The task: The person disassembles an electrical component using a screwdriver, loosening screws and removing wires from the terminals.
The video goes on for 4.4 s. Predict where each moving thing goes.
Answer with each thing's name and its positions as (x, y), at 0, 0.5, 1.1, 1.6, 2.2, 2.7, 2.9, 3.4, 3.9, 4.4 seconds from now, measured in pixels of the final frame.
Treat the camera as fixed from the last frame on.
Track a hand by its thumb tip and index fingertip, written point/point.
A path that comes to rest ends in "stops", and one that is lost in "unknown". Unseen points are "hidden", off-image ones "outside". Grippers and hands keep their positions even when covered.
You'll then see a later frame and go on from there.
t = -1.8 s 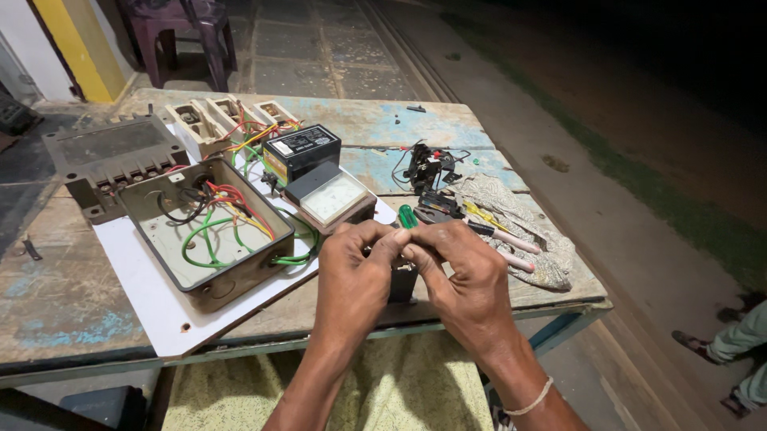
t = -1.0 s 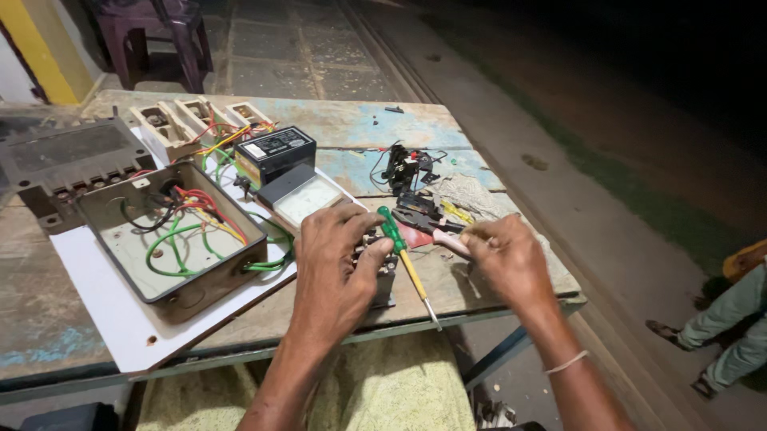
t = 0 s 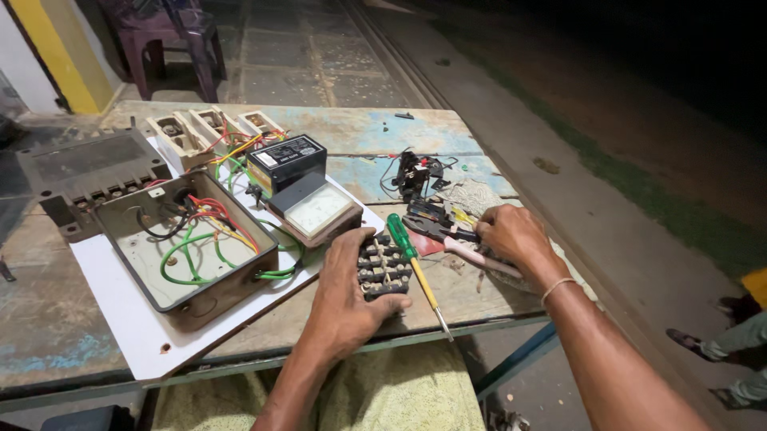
green-handled screwdriver: (416, 266) (416, 266) (416, 266) (416, 266) (415, 261) (478, 213) (475, 224) (481, 229) (481, 240) (481, 243)
small yellow tester screwdriver: (467, 219) (482, 201) (481, 208) (463, 214) (474, 222) stops
left hand: (408, 306)/(371, 230) (403, 317)/(379, 240) (403, 317)/(374, 240) (403, 311)/(376, 239) (405, 310)/(377, 241) (401, 310)/(376, 257) (398, 313)/(378, 268) (396, 316)/(379, 277) (396, 315)/(372, 278) (396, 316)/(372, 281)
right hand: (478, 226)/(481, 225) (490, 206)/(498, 200) (484, 189)/(478, 201) (461, 202)/(465, 204) (414, 272)/(428, 281) (466, 210)/(461, 226) (461, 220)/(459, 237) (459, 226)/(455, 240) (463, 234)/(459, 248) (467, 238)/(461, 249)

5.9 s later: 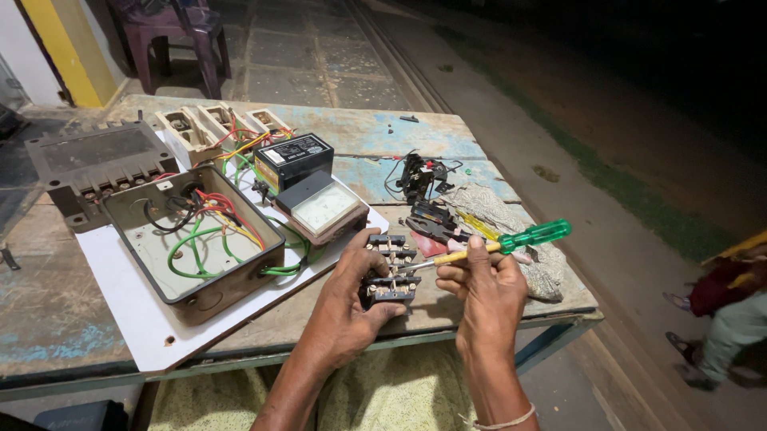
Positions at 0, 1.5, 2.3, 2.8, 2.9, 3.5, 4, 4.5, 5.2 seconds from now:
black contactor block with screw terminals: (388, 271) (372, 270) (372, 270) (372, 270) (372, 270) (388, 261) (386, 276) (391, 283) (393, 282)
green-handled screwdriver: (491, 247) (529, 235) (549, 233) (555, 231) (552, 229) (522, 221) (491, 226) (496, 241) (495, 245)
left hand: (401, 315)/(381, 274) (453, 297)/(451, 262) (460, 282)/(456, 263) (454, 285)/(463, 273) (463, 275)/(477, 263) (416, 281)/(374, 218) (408, 316)/(375, 243) (410, 330)/(387, 274) (413, 329)/(390, 272)
right hand: (478, 240)/(472, 254) (509, 232)/(509, 247) (532, 229)/(529, 239) (537, 227)/(534, 238) (534, 225)/(532, 236) (499, 218)/(500, 228) (463, 226)/(464, 233) (465, 239)/(467, 246) (472, 243)/(467, 248)

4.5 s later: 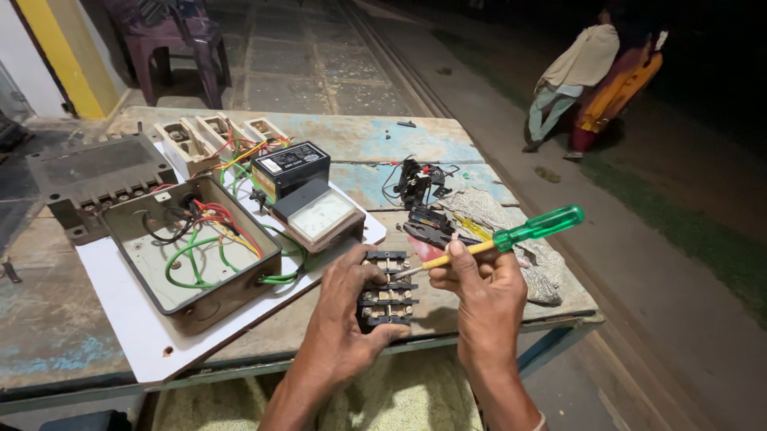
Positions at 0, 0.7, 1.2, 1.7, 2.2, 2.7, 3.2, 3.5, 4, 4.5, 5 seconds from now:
black contactor block with screw terminals: (386, 289) (387, 288) (390, 284) (388, 272) (397, 270) (407, 268) (407, 268) (407, 268) (392, 275) (387, 293) (384, 294)
green-handled screwdriver: (489, 245) (489, 249) (492, 238) (504, 233) (516, 232) (560, 236) (559, 239) (543, 232) (489, 228) (488, 235) (491, 242)
left hand: (405, 336)/(381, 280) (407, 335)/(383, 278) (407, 324)/(377, 249) (402, 310)/(376, 254) (434, 271)/(423, 258) (464, 274)/(458, 279) (466, 276)/(467, 268) (414, 273)/(389, 213) (405, 319)/(379, 235) (397, 333)/(378, 250) (393, 336)/(378, 265)
right hand: (458, 244)/(461, 251) (466, 247)/(462, 253) (469, 234)/(468, 242) (482, 228)/(482, 237) (498, 228)/(496, 238) (535, 230)/(537, 237) (534, 234)/(536, 241) (520, 227)/(521, 236) (463, 222)/(461, 233) (460, 231)/(462, 239) (462, 238)/(465, 244)

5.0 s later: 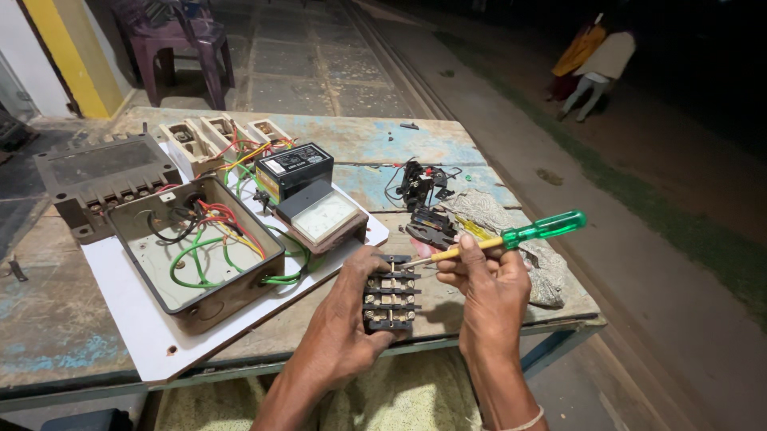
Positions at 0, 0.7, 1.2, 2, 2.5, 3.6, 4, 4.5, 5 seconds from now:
black contactor block with screw terminals: (389, 293) (389, 295) (391, 294) (398, 272) (400, 273) (400, 273) (400, 273) (396, 274) (386, 287)
green-handled screwdriver: (496, 242) (496, 247) (494, 246) (520, 243) (543, 241) (568, 240) (524, 226) (494, 219) (495, 236)
left hand: (397, 335)/(383, 264) (393, 335)/(380, 265) (397, 334)/(386, 266) (409, 314)/(386, 241) (460, 275)/(450, 262) (468, 283)/(464, 272) (410, 290)/(375, 215) (414, 319)/(385, 240) (399, 324)/(372, 248)
right hand: (467, 238)/(470, 244) (468, 243)/(468, 247) (469, 242)/(466, 248) (499, 234)/(498, 245) (522, 237)/(521, 245) (544, 236)/(545, 244) (501, 223)/(503, 230) (467, 216)/(467, 226) (462, 233)/(464, 240)

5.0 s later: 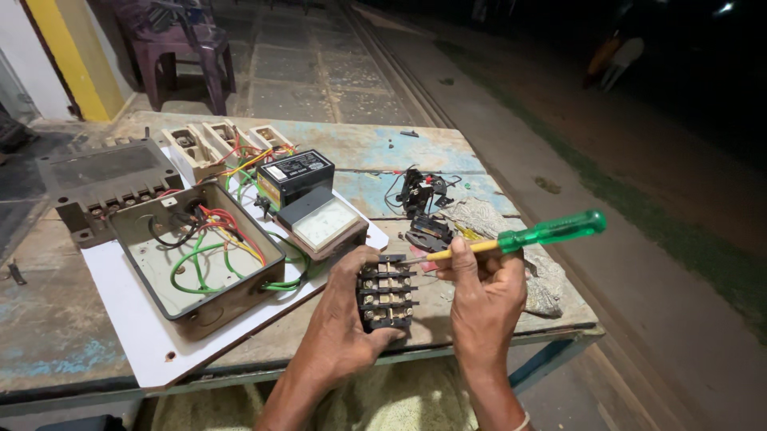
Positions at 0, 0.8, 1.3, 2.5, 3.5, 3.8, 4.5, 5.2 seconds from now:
green-handled screwdriver: (494, 244) (492, 249) (495, 246) (460, 224) (415, 268) (416, 270) (414, 269) (407, 280)
left hand: (398, 331)/(373, 255) (399, 336)/(372, 267) (400, 337)/(374, 271) (399, 334)/(379, 269) (390, 330)/(370, 263) (396, 333)/(380, 268) (395, 335)/(374, 269) (388, 330)/(371, 254)
right hand: (462, 240)/(463, 248) (459, 243)/(465, 246) (463, 242)/(470, 247) (443, 235)/(435, 235) (405, 277)/(407, 290) (410, 278)/(402, 279) (404, 276)/(400, 262) (402, 279)/(398, 257)

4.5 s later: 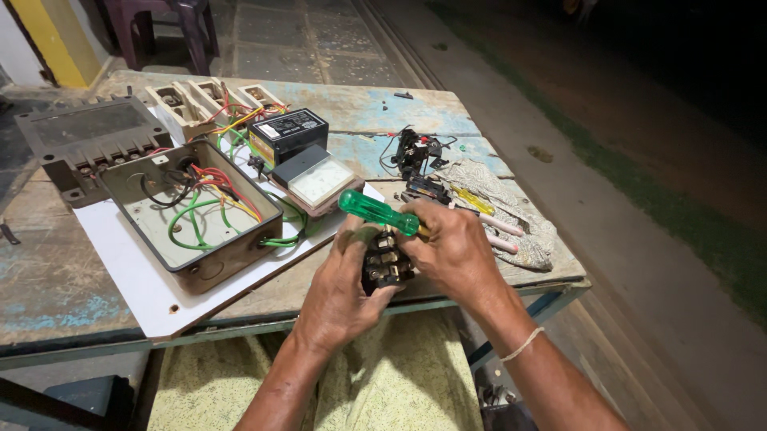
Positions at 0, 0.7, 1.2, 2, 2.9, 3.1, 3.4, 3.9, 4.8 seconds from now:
green-handled screwdriver: (415, 227) (407, 238) (415, 245) (500, 202) (488, 199) (485, 201) (479, 194) (482, 191) (482, 187)
right hand: (404, 234)/(400, 220) (402, 237)/(398, 216) (404, 241)/(397, 222) (459, 183)/(456, 211) (443, 194)/(442, 209) (447, 197)/(440, 207) (444, 191)/(436, 201) (442, 192)/(437, 202) (443, 184)/(439, 201)

